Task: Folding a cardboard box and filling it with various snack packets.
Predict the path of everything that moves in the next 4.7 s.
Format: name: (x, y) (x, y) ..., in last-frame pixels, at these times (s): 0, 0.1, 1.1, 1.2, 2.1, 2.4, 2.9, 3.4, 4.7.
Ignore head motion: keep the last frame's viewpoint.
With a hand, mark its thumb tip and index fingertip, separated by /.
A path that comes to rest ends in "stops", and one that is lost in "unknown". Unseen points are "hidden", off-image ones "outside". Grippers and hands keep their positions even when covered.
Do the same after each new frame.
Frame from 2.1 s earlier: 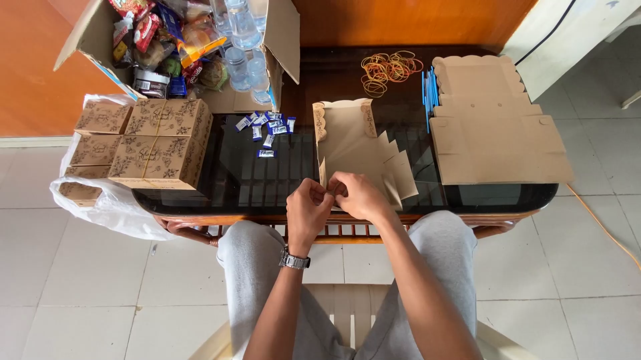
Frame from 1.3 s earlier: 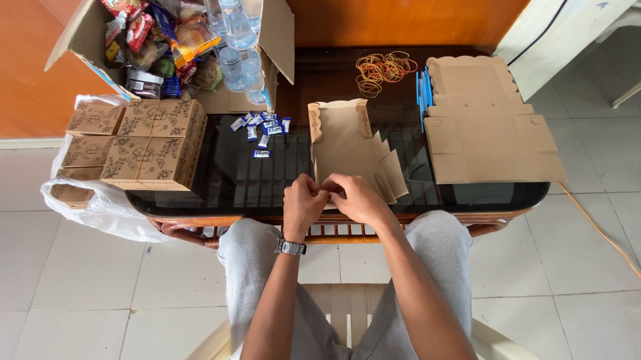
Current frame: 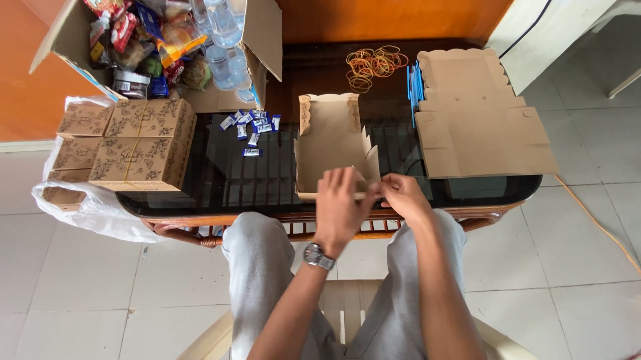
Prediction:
brown cardboard snack box: (334, 150) (332, 149) (320, 149) (320, 149) (318, 149) (317, 149) (312, 149) (312, 150) (323, 156)
left hand: (376, 190)/(361, 185) (376, 188)/(366, 188) (341, 191)/(345, 179) (341, 191)/(345, 178) (342, 190)/(345, 178) (343, 191)/(344, 181) (342, 188)/(342, 177) (342, 188)/(341, 177) (299, 176)/(279, 164)
right hand: (378, 185)/(373, 187) (379, 185)/(374, 190) (356, 187)/(359, 195) (354, 185)/(359, 193) (350, 186)/(351, 191) (347, 187)/(349, 189) (357, 184)/(354, 184) (354, 187)/(349, 187) (368, 183)/(370, 177)

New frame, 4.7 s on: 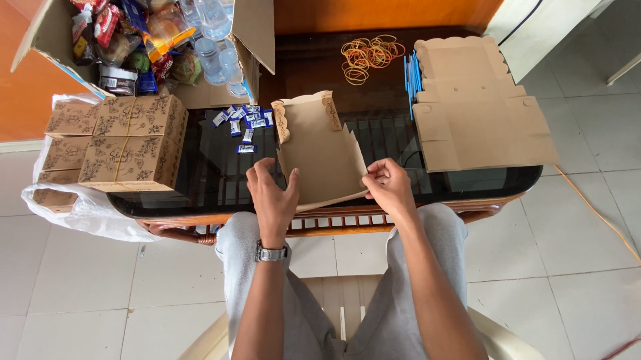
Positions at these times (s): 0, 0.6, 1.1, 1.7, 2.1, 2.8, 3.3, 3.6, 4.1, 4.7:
brown cardboard snack box: (319, 153) (320, 156) (323, 158) (324, 159) (323, 158) (324, 161) (324, 158) (324, 160) (325, 163) (326, 165)
left hand: (295, 174)/(274, 162) (286, 181)/(276, 160) (290, 182)/(285, 160) (293, 181)/(291, 150) (296, 181)/(297, 151) (291, 181)/(292, 163) (287, 179)/(287, 160) (281, 169)/(289, 162) (292, 167)/(281, 153) (296, 169)/(300, 156)
right hand: (366, 179)/(368, 173) (358, 171)/(361, 148) (362, 173)/(358, 152) (361, 176)/(355, 142) (359, 180)/(352, 140) (357, 178)/(357, 155) (362, 176)/(359, 146) (354, 175)/(356, 151) (351, 168)/(358, 156) (363, 162)/(350, 137)

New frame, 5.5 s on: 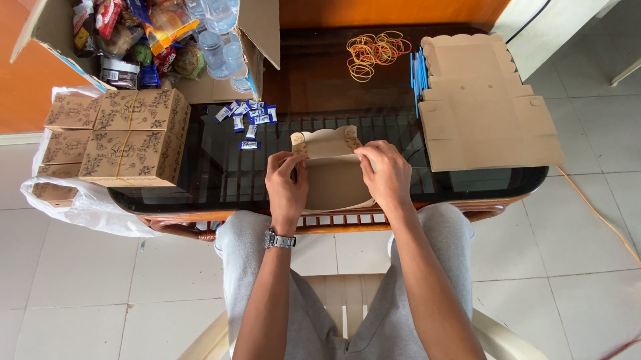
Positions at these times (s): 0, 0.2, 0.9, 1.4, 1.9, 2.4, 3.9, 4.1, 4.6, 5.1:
brown cardboard snack box: (332, 172) (333, 171) (352, 169) stops
left hand: (301, 165)/(305, 156) (302, 168)/(303, 151) (318, 173)/(314, 151) (302, 176)/(297, 161) (305, 175)/(302, 159) (305, 175)/(304, 160) (306, 176)/(304, 161) (310, 174)/(304, 162) stops
right hand: (363, 157)/(356, 157) (368, 157)/(362, 154) (305, 165)/(307, 168) (317, 168)/(313, 170) (322, 168)/(318, 169) (319, 168)/(316, 169) (318, 168)/(316, 169) (320, 171)/(317, 169) (320, 179)/(319, 177) (314, 181)/(319, 179)

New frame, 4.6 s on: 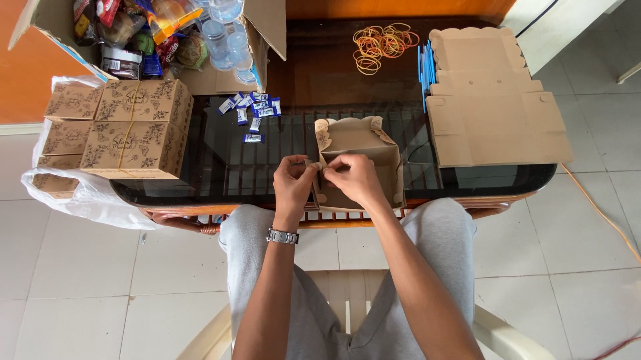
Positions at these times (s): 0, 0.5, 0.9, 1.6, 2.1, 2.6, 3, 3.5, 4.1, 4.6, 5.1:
left hand: (314, 166)/(307, 158) (316, 165)/(309, 158) (315, 167)/(308, 159) (312, 167)/(308, 159) (316, 168)/(308, 160) (323, 171)/(313, 158) (332, 185)/(316, 158) (327, 188)/(312, 156) stops
right hand: (326, 174)/(325, 172) (320, 176)/(325, 174) (324, 174)/(324, 169) (323, 170)/(322, 168) (324, 166)/(321, 165) (326, 169)/(323, 165) (331, 167)/(322, 159) (326, 160)/(321, 155) (330, 169)/(324, 160) (328, 170)/(321, 162) (334, 172)/(318, 166)

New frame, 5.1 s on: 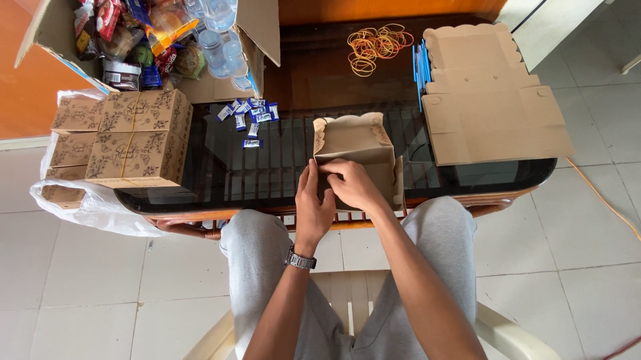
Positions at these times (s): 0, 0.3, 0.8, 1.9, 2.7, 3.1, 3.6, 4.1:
left hand: (325, 194)/(310, 160) (321, 194)/(313, 160) (331, 178)/(325, 154) (381, 171)/(383, 159) (385, 162)/(381, 158) (380, 158)/(378, 158) (379, 162)/(375, 163) (386, 161)/(382, 165)
right hand: (329, 174)/(314, 169) (343, 168)/(331, 162) (399, 162)/(402, 162) (393, 159)/(392, 162) (395, 158)/(392, 161) (393, 158)/(391, 159) (386, 161)/(385, 159) (386, 159)/(387, 159)

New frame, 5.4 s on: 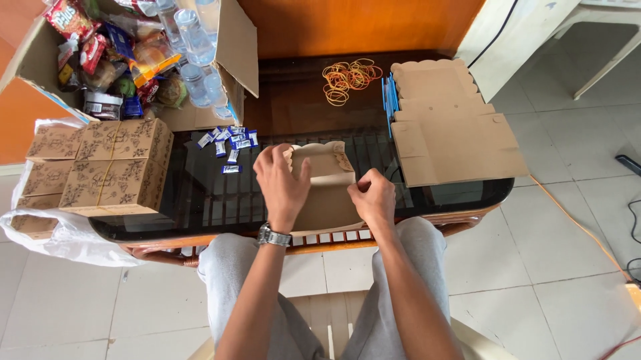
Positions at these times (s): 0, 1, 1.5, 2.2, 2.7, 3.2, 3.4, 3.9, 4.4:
brown cardboard snack box: (322, 187) (321, 197) (323, 202) (328, 203) (329, 201) (327, 203) (327, 205) (325, 203) (331, 204)
left hand: (304, 163)/(289, 148) (280, 183)/(279, 156) (273, 173)/(273, 150) (275, 171)/(273, 154) (276, 172)/(273, 155) (278, 173)/(279, 152) (282, 172)/(281, 155) (278, 174)/(274, 153) (285, 172)/(283, 154)
right hand: (353, 188)/(359, 187) (353, 172)/(370, 147) (370, 172)/(373, 146) (373, 171)/(369, 149) (371, 168)/(364, 150) (371, 171)/(369, 143) (365, 170)/(367, 146) (369, 158)/(372, 145) (298, 174)/(296, 171)

